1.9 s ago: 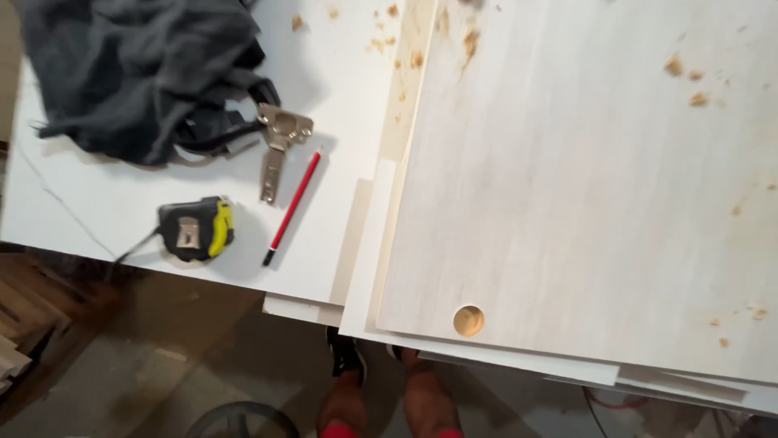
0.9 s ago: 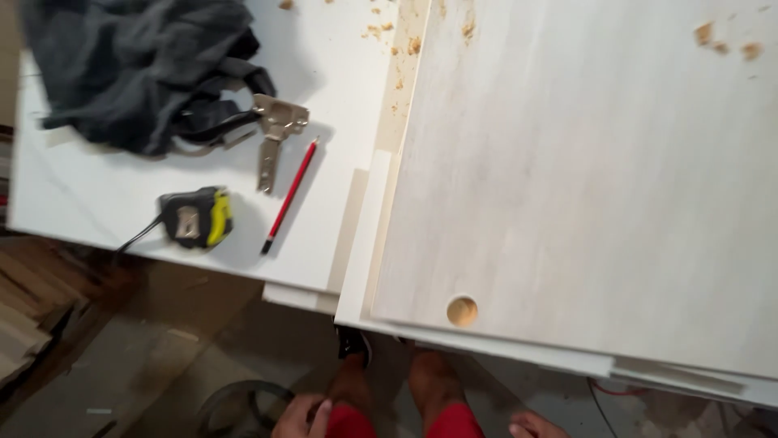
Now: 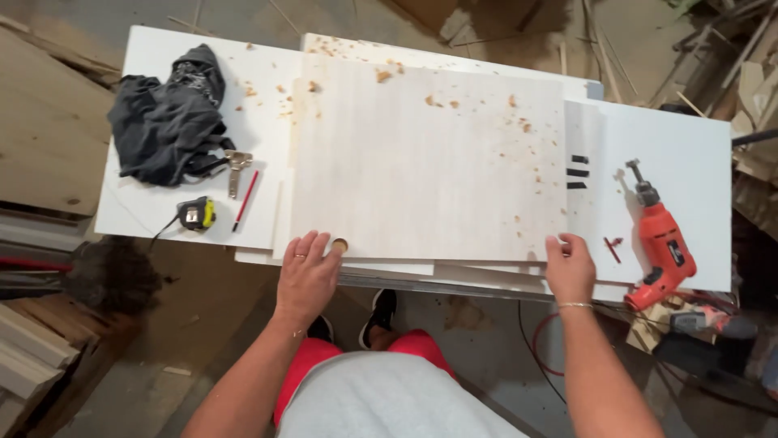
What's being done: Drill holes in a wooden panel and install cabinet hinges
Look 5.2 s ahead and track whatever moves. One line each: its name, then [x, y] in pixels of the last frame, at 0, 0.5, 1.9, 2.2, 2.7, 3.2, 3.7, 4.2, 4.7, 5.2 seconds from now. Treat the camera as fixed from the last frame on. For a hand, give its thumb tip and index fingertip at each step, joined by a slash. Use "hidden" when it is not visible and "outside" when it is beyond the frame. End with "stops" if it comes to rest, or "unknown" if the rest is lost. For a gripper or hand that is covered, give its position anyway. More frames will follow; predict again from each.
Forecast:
light wood-grain panel with round hole: [430, 163] [423, 175] [434, 185] [435, 184] [424, 194] [437, 168] [431, 164] stops
metal cabinet hinge: [237, 165] [237, 165] [237, 165] [237, 165] [237, 165] [237, 165] [237, 165] [237, 165] [237, 165] [290, 202]
left hand: [339, 258]/[340, 248] [323, 291]/[301, 273] [289, 286]/[316, 274] [287, 284]/[312, 271] [303, 302]/[279, 266] [304, 264]/[282, 236] [333, 264]/[335, 239] [339, 253]/[337, 239] [262, 208]/[247, 198] [286, 222]/[277, 223]
right hand: [551, 239]/[562, 237] [558, 223]/[561, 226] [565, 233]/[567, 257] [564, 234]/[567, 258] [558, 239]/[559, 261] [564, 241]/[561, 255] [534, 231]/[547, 224] [486, 232]/[496, 188] [405, 217]/[405, 206] [336, 264]/[330, 265]

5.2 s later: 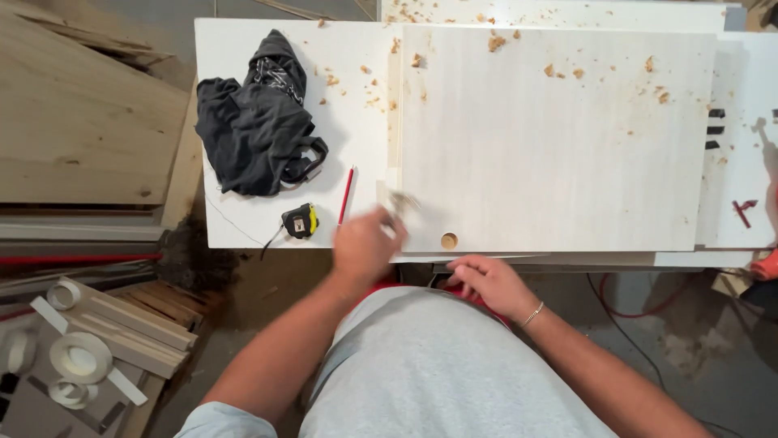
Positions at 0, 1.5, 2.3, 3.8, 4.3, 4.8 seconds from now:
light wood-grain panel with round hole: [553, 141] [553, 141] [553, 141] [553, 141] [555, 143] [538, 151]
metal cabinet hinge: [399, 204] [456, 248] [456, 246] [460, 242] [473, 247] [473, 247]
left hand: [401, 229]/[390, 228] [443, 243]/[446, 240] [431, 250]/[440, 241] [440, 234]/[439, 234] [402, 220]/[395, 206] [414, 232]/[396, 218]
right hand: [459, 269]/[449, 267] [476, 266]/[461, 248] [479, 256]/[463, 237] [469, 238]/[467, 233] [591, 210]/[597, 202] [630, 243]/[610, 262]

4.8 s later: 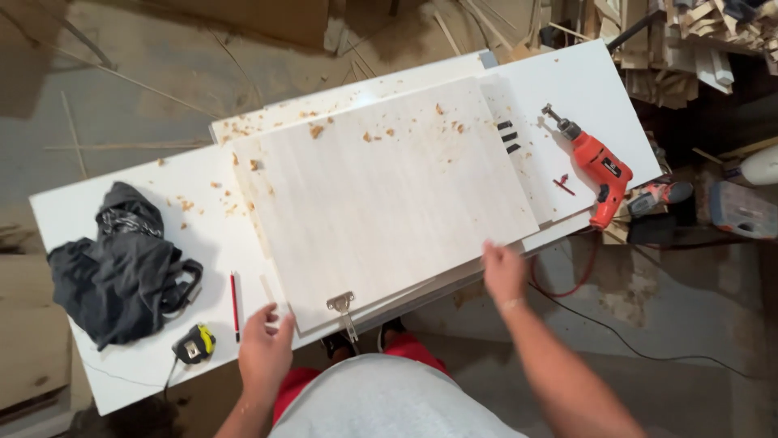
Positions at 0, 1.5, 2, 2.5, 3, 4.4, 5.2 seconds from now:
metal cabinet hinge: [343, 308] [343, 308] [343, 308] [343, 308] [343, 308] [308, 313] [307, 311]
thin white board: [377, 309] [377, 309] [377, 309] [382, 304] [458, 272] [488, 264] [488, 264]
left hand: [288, 314]/[273, 307] [290, 290]/[272, 292] [260, 274]/[273, 292] [262, 274]/[281, 293] [260, 274]/[280, 292] [291, 319]/[285, 304] [291, 322]/[298, 306]
right hand: [488, 244]/[483, 265] [520, 222]/[516, 219] [454, 283]/[449, 289] [425, 281]/[423, 287] [507, 265]/[506, 274] [314, 319]/[309, 330] [324, 329]/[314, 312]

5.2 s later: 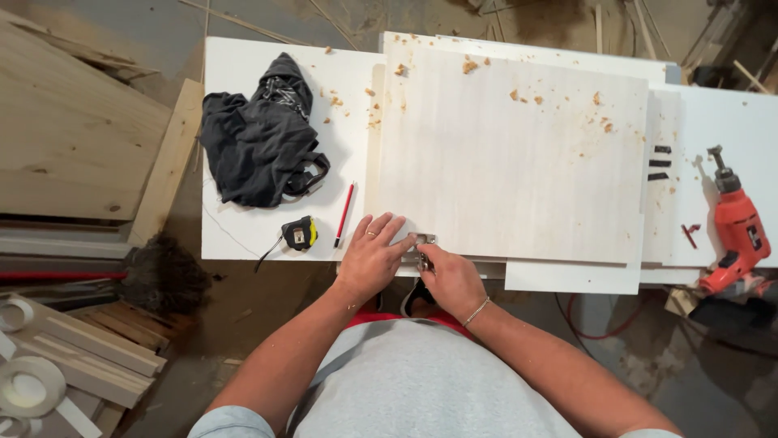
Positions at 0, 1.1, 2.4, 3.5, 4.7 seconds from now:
light wood-grain panel with round hole: [511, 156] [511, 156] [511, 156] [499, 160] [463, 159]
metal cabinet hinge: [421, 246] [469, 210] [463, 216] stops
thin white board: [571, 277] [571, 277] [571, 277] [562, 275] [552, 270]
left hand: [400, 250]/[413, 238] [372, 240]/[374, 229] [499, 278]/[494, 266] [396, 236]/[374, 239] [369, 225]/[369, 236]
right hand: [423, 269]/[420, 250] [472, 214]/[476, 198] [547, 265]/[551, 233] [625, 285]/[623, 293] [620, 277]/[617, 278]

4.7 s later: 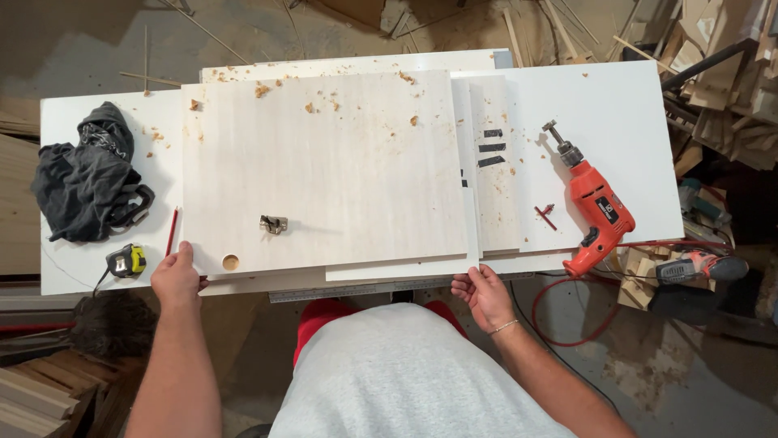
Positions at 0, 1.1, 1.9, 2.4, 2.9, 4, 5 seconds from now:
thin white board: [401, 269] [402, 265] [402, 269] [401, 268] [406, 269] [418, 268] [418, 268]
dark gray cloth: [89, 179] [89, 179] [89, 179] [89, 179] [89, 179] [87, 169] [118, 188]
left hand: [183, 245]/[192, 256] [186, 246]/[191, 256] [189, 248]/[194, 258] [197, 247]/[195, 259] [200, 244]/[200, 252] [118, 201]/[82, 188] [359, 272]/[352, 234]
right hand: [473, 268]/[470, 271] [472, 261]/[470, 268] [472, 267]/[471, 271] [471, 267]/[470, 267] [478, 260]/[478, 265] [506, 265]/[499, 266] [594, 247]/[615, 252]

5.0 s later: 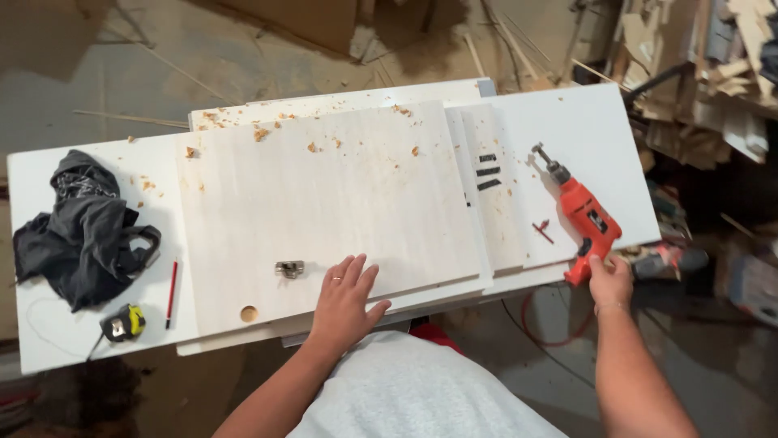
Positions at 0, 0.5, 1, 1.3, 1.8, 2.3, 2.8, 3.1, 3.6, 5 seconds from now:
red corded power drill: [587, 217] [590, 212] [594, 207] [611, 207] [568, 247] [516, 268] [503, 273] [509, 280] [508, 280] [577, 268]
left hand: [387, 306]/[376, 268] [587, 277]/[578, 254] [457, 294]/[425, 261] [497, 293]/[487, 281] [457, 246]/[447, 234] [470, 254]/[486, 261] [459, 249]/[487, 269] [459, 247]/[484, 274] [462, 246]/[487, 267] [439, 284]/[438, 272]
right hand: [591, 253]/[608, 255] [603, 233]/[601, 235] [614, 232]/[589, 234] [636, 237]/[614, 238] [617, 282]/[601, 250] [566, 314]/[557, 268] [553, 319]/[552, 274] [553, 322]/[548, 276] [552, 322]/[549, 276] [614, 299]/[605, 279]

